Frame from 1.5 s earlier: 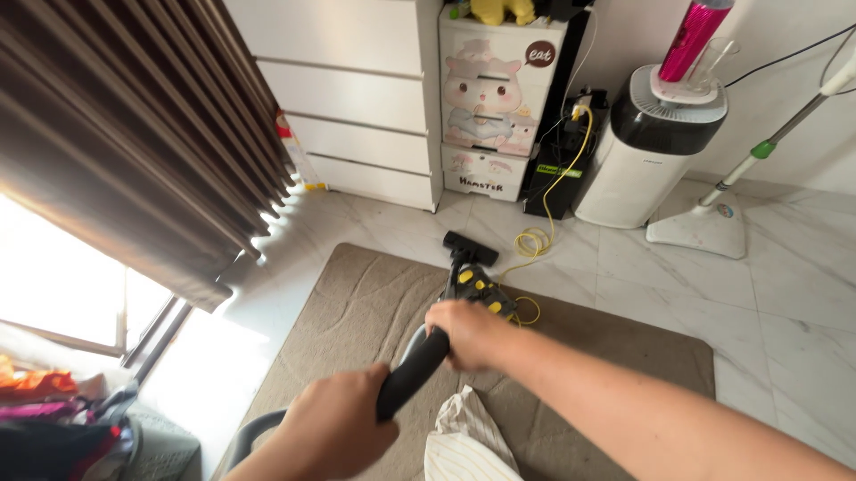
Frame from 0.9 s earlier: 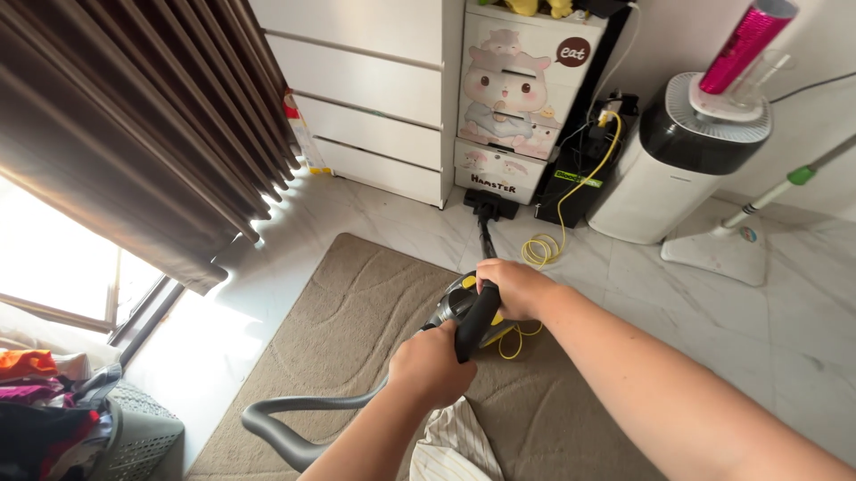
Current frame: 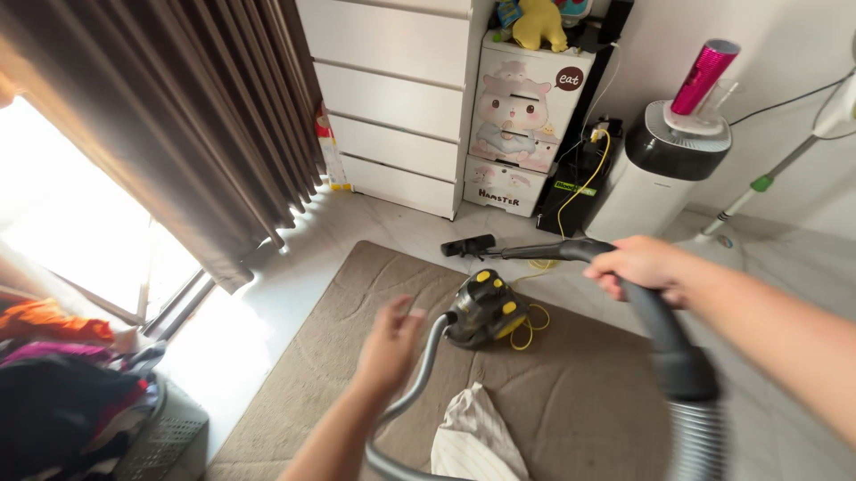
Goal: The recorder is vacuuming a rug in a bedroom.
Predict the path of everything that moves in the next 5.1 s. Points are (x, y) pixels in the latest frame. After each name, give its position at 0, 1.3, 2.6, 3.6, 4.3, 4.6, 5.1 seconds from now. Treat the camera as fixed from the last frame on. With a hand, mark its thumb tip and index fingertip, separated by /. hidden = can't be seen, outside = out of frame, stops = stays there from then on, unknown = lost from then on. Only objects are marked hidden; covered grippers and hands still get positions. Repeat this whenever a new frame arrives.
vacuum wand with black handle and floor nozzle: (568, 250) outside outside outside outside outside outside
left hand: (421, 315)/(409, 301) outside outside outside outside outside outside
right hand: (591, 272)/(602, 274) outside outside outside outside outside outside

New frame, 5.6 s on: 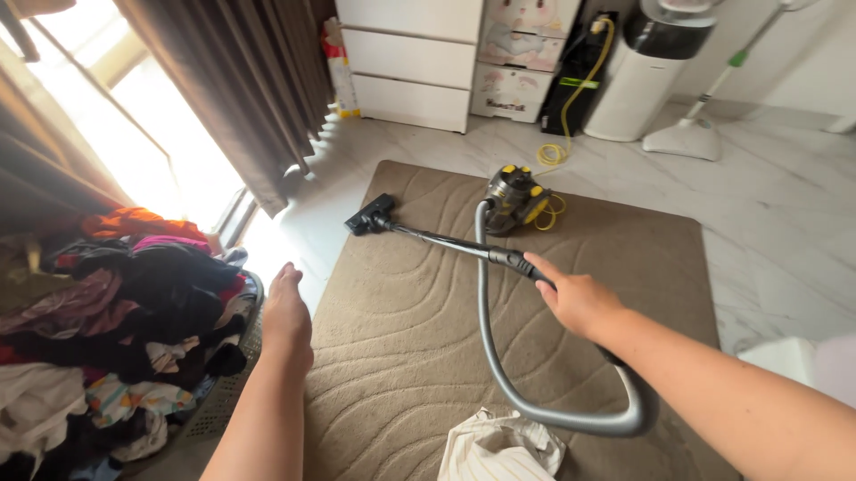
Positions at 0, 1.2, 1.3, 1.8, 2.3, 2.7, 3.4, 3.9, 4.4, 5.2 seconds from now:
vacuum wand with black handle and floor nozzle: (481, 251) (322, 380) (336, 369) (400, 359) (401, 336) (365, 313) (318, 234) (243, 335) (231, 272) (322, 190)
left hand: (291, 274)/(290, 263) (307, 368)/(333, 371) (338, 369)/(376, 387) (428, 351)/(435, 364) (416, 296)/(422, 311) (378, 313)/(391, 337) (325, 260)/(323, 274) (146, 460)/(175, 406) (145, 359)/(152, 317) (265, 242)/(272, 216)
right hand: (538, 286)/(529, 252) (311, 424)/(335, 362) (313, 418)/(337, 357) (410, 480)/(422, 449) (375, 393)/(385, 397) (368, 394)/(383, 380) (336, 259)/(342, 253) (238, 367)/(230, 312) (252, 281)/(246, 270) (336, 207)/(330, 188)

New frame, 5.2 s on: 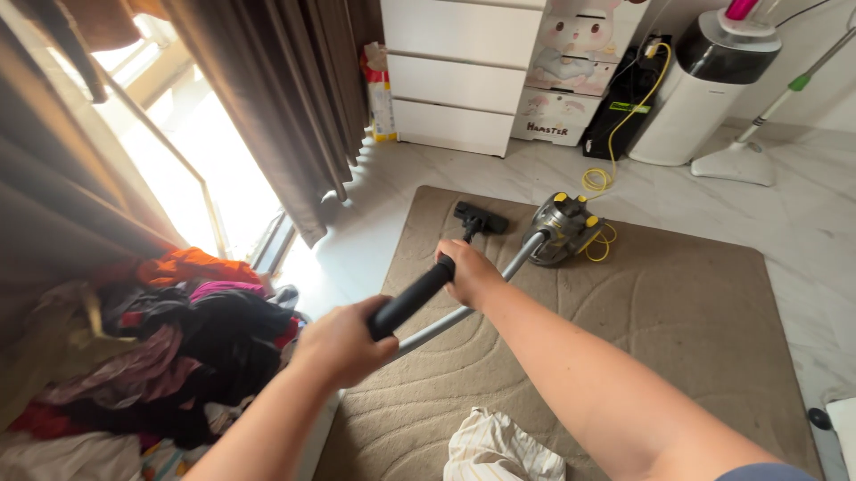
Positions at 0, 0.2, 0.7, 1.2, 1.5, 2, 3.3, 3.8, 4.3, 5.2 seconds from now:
vacuum wand with black handle and floor nozzle: (440, 271) (456, 252) (411, 320) (392, 352) (457, 304) (442, 274) (434, 302) (451, 288) (454, 287) (449, 278)
left hand: (393, 345)/(391, 307) (413, 324)/(413, 288) (377, 392)/(347, 370) (328, 428)/(318, 409) (394, 415)/(385, 391) (394, 327)/(390, 315) (375, 375)/(370, 355) (403, 347)/(399, 332) (401, 357)/(396, 339) (416, 359)/(405, 341)
right hand: (445, 281)/(441, 262) (461, 266)/(455, 245) (419, 337)/(421, 305) (406, 360)/(404, 344) (450, 343)/(445, 335) (450, 282)/(447, 271) (445, 320)/(435, 305) (460, 302)/(454, 290) (458, 303)/(452, 294) (456, 296)/(447, 277)

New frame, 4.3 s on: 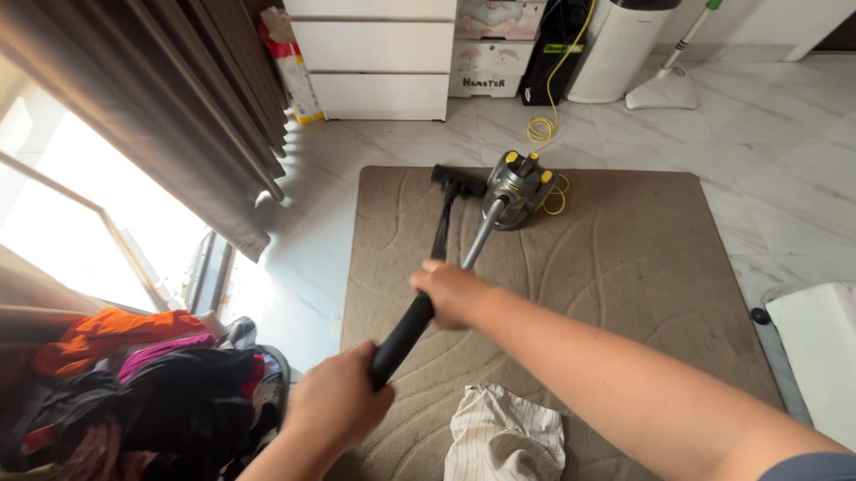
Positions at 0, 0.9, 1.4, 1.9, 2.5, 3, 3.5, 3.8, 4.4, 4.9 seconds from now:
vacuum wand with black handle and floor nozzle: (428, 291) (421, 283) (443, 319) (647, 465) (655, 447) (687, 416) (580, 467) (593, 464) (767, 399) (809, 369)
left hand: (385, 391)/(375, 369) (404, 390)/(386, 370) outside/(359, 468) outside outside/(535, 464) (627, 475)/(610, 444) outside/(448, 473) outside/(485, 480) (710, 450)/(682, 419) (769, 414)/(736, 390)
right hand: (434, 307)/(425, 298) (431, 299)/(417, 281) (448, 326)/(437, 314) (627, 449)/(637, 440) (646, 470)/(651, 455) (667, 424)/(666, 405) outside/(562, 480) (567, 474)/(572, 460) (719, 396)/(734, 390) (768, 382)/(766, 364)

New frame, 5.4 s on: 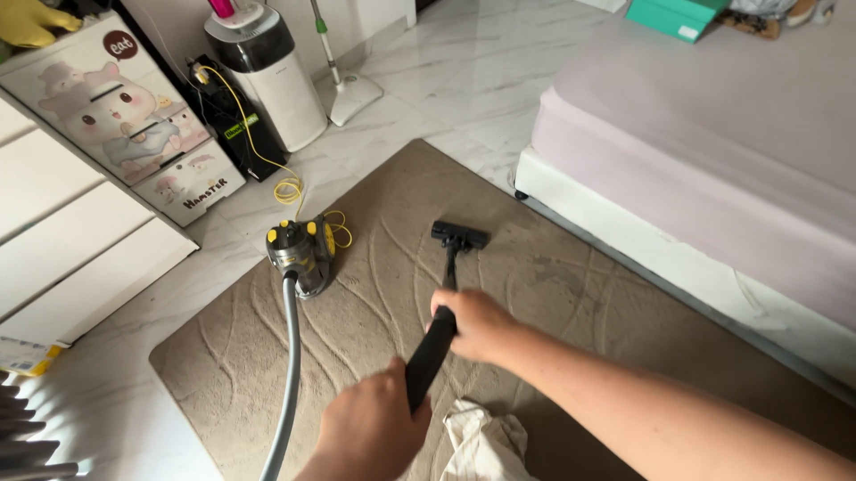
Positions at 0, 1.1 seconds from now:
vacuum wand with black handle and floor nozzle: (445, 311) (481, 188)
left hand: (422, 397)/(396, 387) (471, 236)/(453, 233)
right hand: (432, 331)/(437, 320) (472, 213)/(476, 209)

